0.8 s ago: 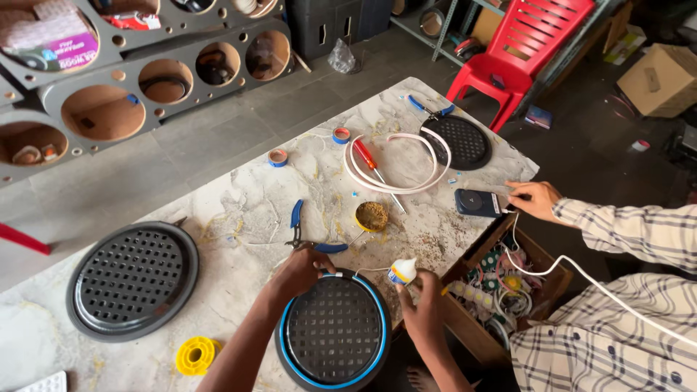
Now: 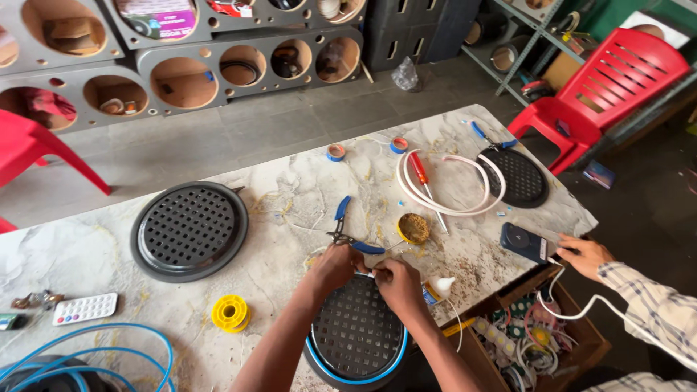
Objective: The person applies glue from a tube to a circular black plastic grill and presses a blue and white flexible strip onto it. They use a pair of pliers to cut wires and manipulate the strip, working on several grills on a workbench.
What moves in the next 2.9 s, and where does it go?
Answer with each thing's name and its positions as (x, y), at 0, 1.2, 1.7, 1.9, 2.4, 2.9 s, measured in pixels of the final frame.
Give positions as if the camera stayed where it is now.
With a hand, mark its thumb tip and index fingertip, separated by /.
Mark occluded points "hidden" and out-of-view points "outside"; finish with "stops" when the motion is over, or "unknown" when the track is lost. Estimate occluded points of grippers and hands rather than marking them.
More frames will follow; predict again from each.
left hand: (354, 267)/(365, 268) (336, 273)/(346, 268) (339, 265)/(349, 266) stops

